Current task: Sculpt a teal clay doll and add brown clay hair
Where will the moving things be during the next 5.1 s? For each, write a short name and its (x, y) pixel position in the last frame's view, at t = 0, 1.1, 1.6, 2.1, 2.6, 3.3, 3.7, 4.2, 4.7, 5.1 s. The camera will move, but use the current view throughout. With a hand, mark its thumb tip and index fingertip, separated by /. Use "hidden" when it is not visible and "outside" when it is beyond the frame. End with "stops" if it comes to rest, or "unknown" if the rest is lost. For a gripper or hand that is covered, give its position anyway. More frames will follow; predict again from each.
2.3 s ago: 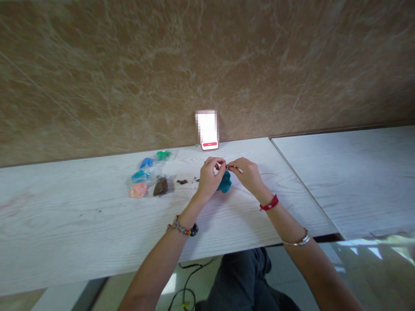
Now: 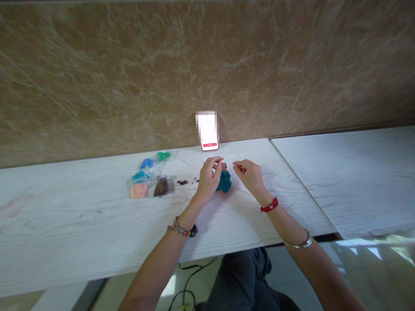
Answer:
left hand: (221, 163)/(224, 160) (223, 171)/(223, 165) (229, 175)/(222, 163) (228, 175)/(223, 159) (227, 181)/(224, 161) (230, 181)/(227, 169) (228, 174)/(223, 172) (230, 178)/(225, 173) (230, 179)/(224, 173) (197, 175)/(196, 170)
right hand: (236, 167)/(231, 166) (234, 170)/(222, 166) (236, 172)/(229, 162) (240, 169)/(234, 163) (239, 169)/(234, 163) (234, 172)/(229, 170) (232, 173)/(228, 172) (232, 172)/(228, 173) (234, 170)/(229, 170) (242, 160)/(237, 161)

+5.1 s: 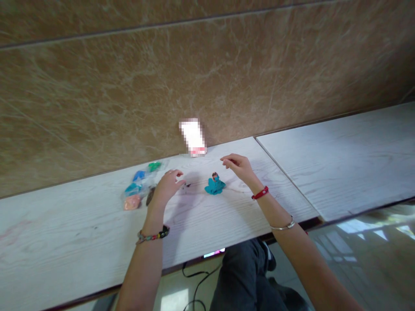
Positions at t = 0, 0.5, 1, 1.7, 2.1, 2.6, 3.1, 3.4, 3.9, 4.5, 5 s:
small brown clay piece: hidden hidden hidden hidden (199, 173) (201, 176) (218, 169) (229, 185) hidden hidden hidden
left hand: (187, 180)/(185, 176) (185, 186)/(187, 187) (186, 184)/(191, 183) (186, 183)/(191, 181) (200, 176)/(200, 174) (202, 177)/(202, 180) (200, 174)/(204, 174) (212, 179)/(215, 167) (216, 178)/(216, 169) (215, 181)/(213, 169) (208, 175)/(203, 163)
right hand: (223, 161)/(220, 162) (220, 165)/(217, 165) (222, 167)/(219, 162) (218, 184)/(212, 168) (218, 183)/(209, 163) (218, 175)/(212, 164) (218, 170)/(216, 169) (229, 183)/(228, 185) (235, 189)/(229, 187) (234, 195)/(227, 190) (239, 196)/(231, 193)

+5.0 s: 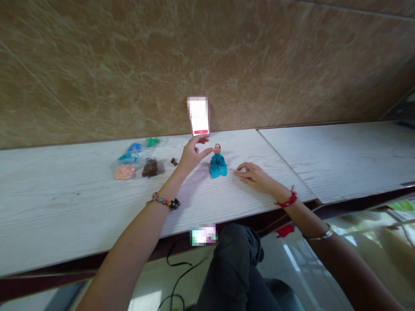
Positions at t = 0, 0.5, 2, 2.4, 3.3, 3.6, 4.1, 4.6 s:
small brown clay piece: hidden (238, 164) hidden (244, 170) stops
left hand: (213, 150)/(209, 137) (206, 145)/(207, 137) (206, 150)/(208, 150) stops
right hand: (240, 176)/(233, 174) (238, 165)/(237, 165) (237, 173)/(233, 170) (246, 173)/(242, 174) (248, 179)/(244, 176) (251, 177)/(245, 171) (253, 175)/(246, 170) (251, 177)/(245, 173)

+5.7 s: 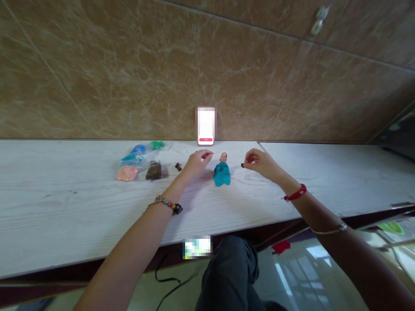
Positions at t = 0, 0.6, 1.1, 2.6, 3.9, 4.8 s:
small brown clay piece: (243, 165) (224, 155) stops
left hand: (212, 156)/(215, 155) (220, 154)/(224, 154) (221, 153)/(226, 156) (223, 157)/(226, 155) stops
right hand: (242, 166)/(246, 162) (227, 153)/(225, 148) (227, 153)/(224, 150) (225, 157)/(223, 156) (226, 160)/(222, 156) (230, 158)/(226, 158)

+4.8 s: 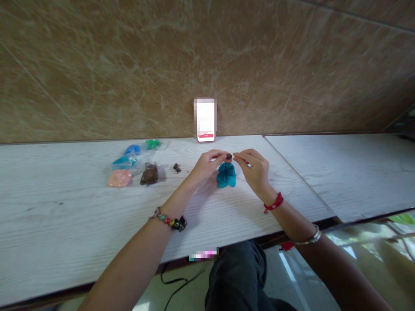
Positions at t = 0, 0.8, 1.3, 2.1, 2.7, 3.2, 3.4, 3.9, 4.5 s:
left hand: (227, 155)/(230, 156) (229, 160)/(229, 156) (228, 159)/(229, 157) (215, 151)/(220, 152) (223, 168)/(226, 165) (217, 165)/(218, 162) (193, 164)/(195, 160) (171, 172)/(176, 168) (171, 169)/(176, 168)
right hand: (236, 157)/(231, 157) (232, 160)/(229, 156) (231, 160)/(228, 155) (234, 161)/(234, 153) (231, 164)/(229, 163) (234, 164)/(228, 157) (242, 160)/(236, 153) (186, 174)/(185, 168) (179, 169)/(178, 169)

